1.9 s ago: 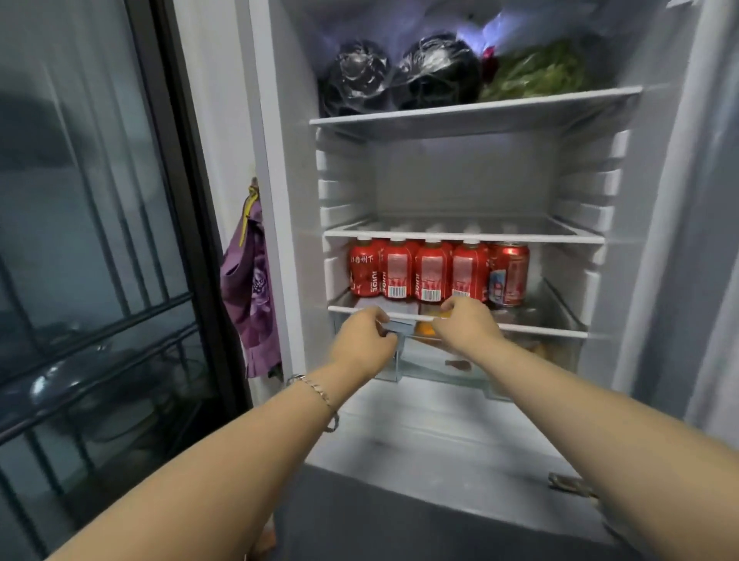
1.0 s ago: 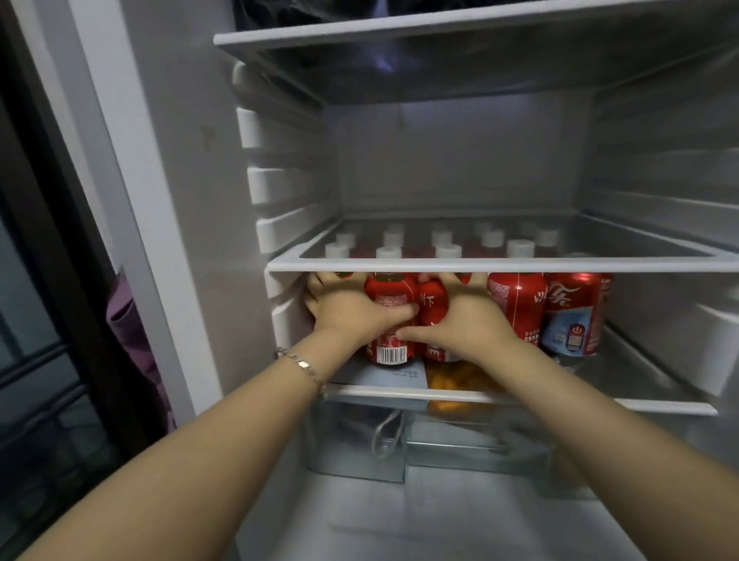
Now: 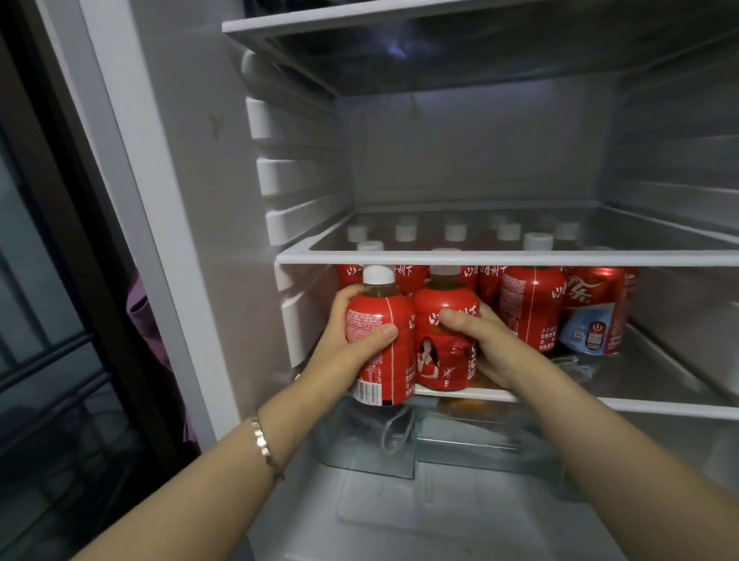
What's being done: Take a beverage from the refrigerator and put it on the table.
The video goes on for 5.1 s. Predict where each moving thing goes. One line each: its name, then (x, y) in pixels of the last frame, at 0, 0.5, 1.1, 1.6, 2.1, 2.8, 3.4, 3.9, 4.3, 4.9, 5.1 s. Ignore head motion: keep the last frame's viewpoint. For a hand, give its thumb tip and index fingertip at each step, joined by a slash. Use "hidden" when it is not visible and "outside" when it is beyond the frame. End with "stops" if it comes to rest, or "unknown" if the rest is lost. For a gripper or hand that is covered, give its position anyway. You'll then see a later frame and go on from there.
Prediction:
bunch of three red juice bottles: (406, 334) (400, 337) (411, 346) (399, 376) (354, 475) hidden hidden hidden hidden hidden hidden
left hand: (405, 339)/(382, 289) (391, 331)/(378, 304) (401, 278)/(419, 300) (424, 328)/(403, 329) (334, 470)/(339, 397) unknown
right hand: (439, 329)/(422, 289) (407, 330)/(420, 289) (426, 307)/(419, 301) (421, 354)/(394, 346) (362, 461)/(391, 399) unknown

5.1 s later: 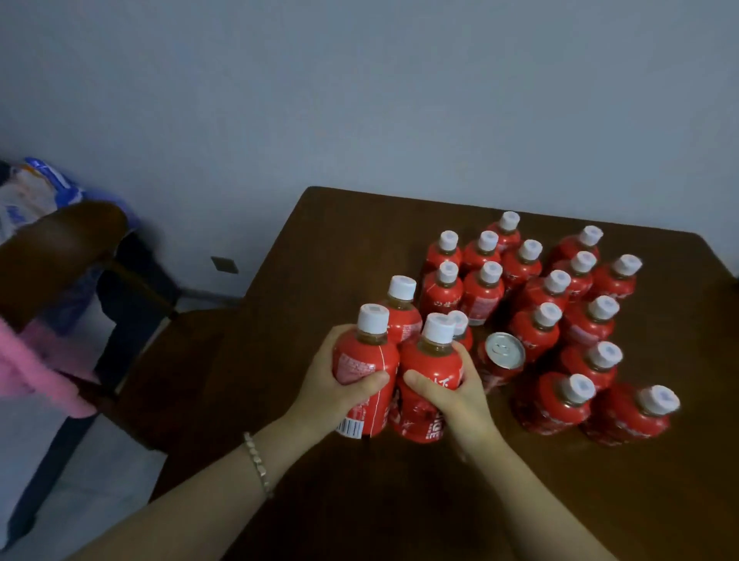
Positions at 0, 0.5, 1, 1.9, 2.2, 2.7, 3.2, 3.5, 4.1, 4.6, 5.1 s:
bunch of three red juice bottles: (400, 368) (368, 318) (368, 332) (362, 301) (362, 301) hidden hidden hidden hidden hidden hidden
left hand: (391, 382)/(373, 331) (352, 331)/(346, 293) (355, 361)/(338, 306) (500, 425)/(474, 435) outside unknown
right hand: (404, 387)/(423, 338) (356, 329)/(384, 297) (350, 340)/(395, 318) (513, 443)/(509, 449) outside unknown

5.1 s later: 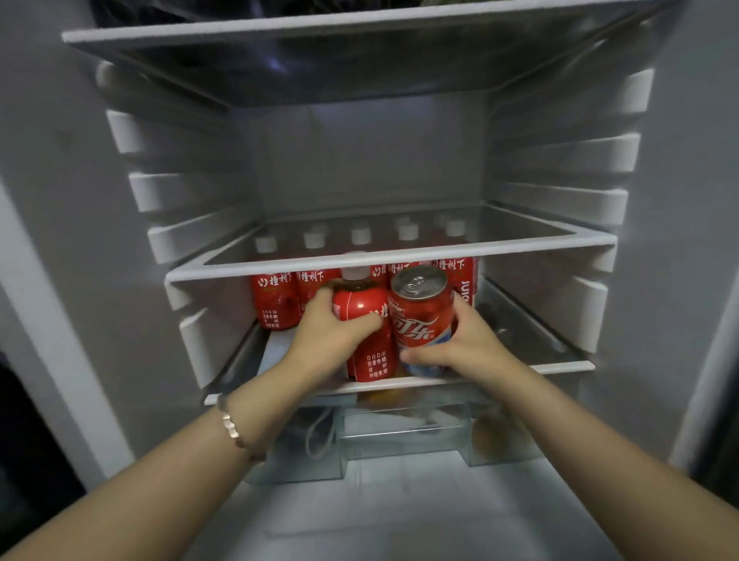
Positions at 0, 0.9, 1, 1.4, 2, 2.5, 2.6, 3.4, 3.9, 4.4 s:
red juice bottle: (364, 326) (313, 309) (313, 307) (315, 299) (322, 309) (291, 303) (289, 304) hidden hidden hidden
red Coca-Cola can: (423, 322) (373, 339) (370, 339) (372, 335) (363, 349) (319, 371) (309, 387) outside hidden hidden
red juice bottle: (456, 275) (456, 275) (456, 275) (453, 276) (431, 337) (378, 343) (367, 347) hidden hidden hidden
left hand: (381, 314)/(356, 283) (406, 320)/(366, 293) (402, 320)/(363, 291) (398, 317)/(360, 285) (386, 347)/(368, 296) (351, 370)/(344, 294) (341, 379)/(338, 297) unknown
right hand: (399, 359)/(411, 299) (399, 361)/(383, 300) (430, 306)/(443, 272) (424, 297)/(460, 271) (392, 354)/(413, 300) (374, 359)/(370, 311) (365, 365)/(362, 311) outside unknown

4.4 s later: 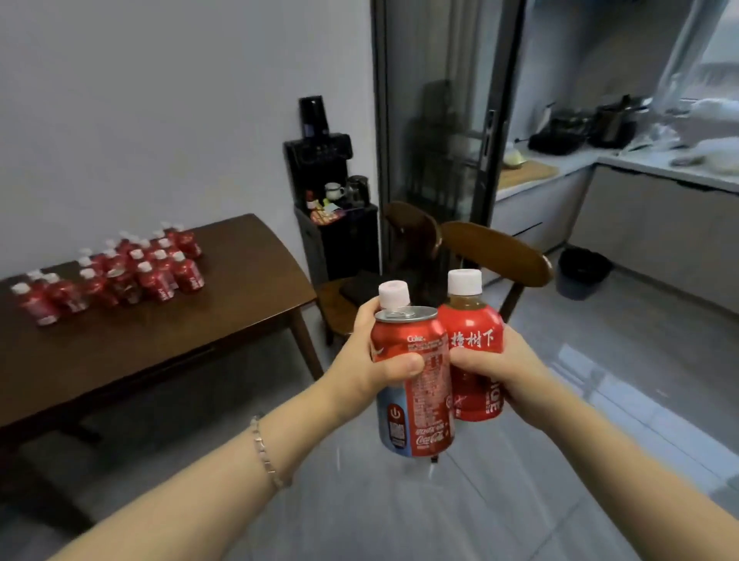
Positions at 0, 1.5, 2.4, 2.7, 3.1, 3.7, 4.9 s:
red juice bottle: (394, 303) (121, 269) (103, 280) (99, 285) (99, 285) hidden hidden
red Coca-Cola can: (412, 383) (122, 271) (114, 277) (111, 265) (109, 270) hidden hidden
red juice bottle: (471, 352) (145, 262) (146, 278) (142, 276) (142, 276) hidden hidden
left hand: (436, 369)/(403, 298) (143, 288)/(144, 280) (135, 301)/(118, 277) (137, 290)/(132, 269) (198, 269)/(198, 275) (426, 306)/(425, 312) unknown
right hand: (441, 359)/(436, 311) (143, 281)/(156, 278) (143, 305)/(158, 300) (165, 288)/(166, 293) (214, 267)/(214, 272) (440, 340)/(436, 355) unknown

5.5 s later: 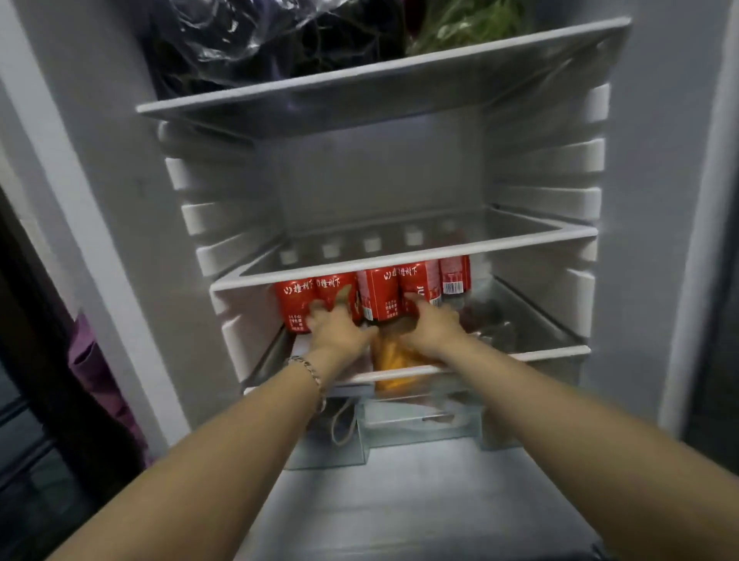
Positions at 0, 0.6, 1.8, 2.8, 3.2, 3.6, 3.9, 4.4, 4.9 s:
bunch of three red juice bottles: (378, 289) (379, 291) (387, 304) (391, 337) (376, 346) (344, 475) hidden hidden hidden
left hand: (378, 325)/(348, 286) (374, 292)/(357, 278) (393, 325)/(368, 286) (389, 358)/(378, 307) (374, 337)/(377, 324) (343, 438)/(338, 421) unknown
right hand: (388, 333)/(405, 291) (378, 322)/(397, 290) (403, 318)/(399, 290) (405, 348)/(401, 301) (387, 341)/(384, 318) (347, 441)/(331, 411) outside unknown

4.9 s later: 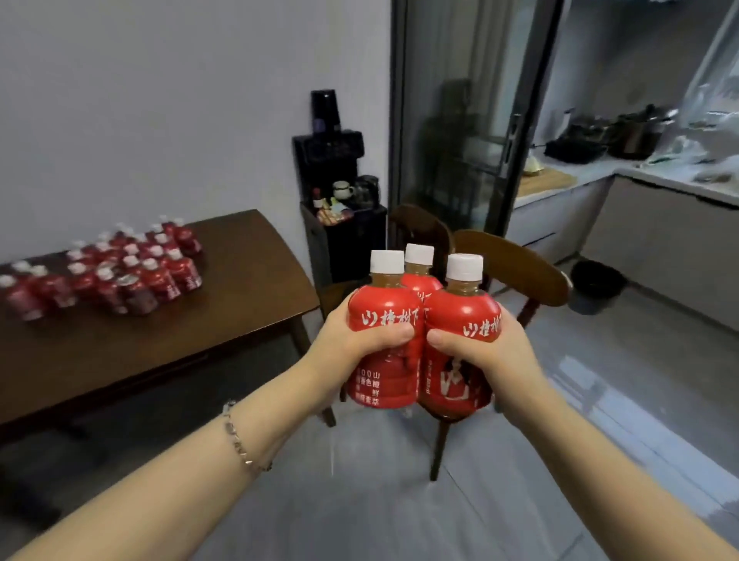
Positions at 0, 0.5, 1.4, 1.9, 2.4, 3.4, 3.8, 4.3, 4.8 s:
bunch of three red juice bottles: (421, 335) (197, 245) (5, 273) (14, 292) (21, 305) outside hidden hidden hidden
left hand: (422, 341)/(403, 296) (192, 244)/(182, 240) unknown
right hand: (417, 339)/(446, 291) (199, 254)/(210, 226) (27, 295)/(44, 282) (29, 319)/(50, 301) (42, 333)/(77, 317) (92, 295)/(97, 307) (199, 374)/(212, 387) outside unknown

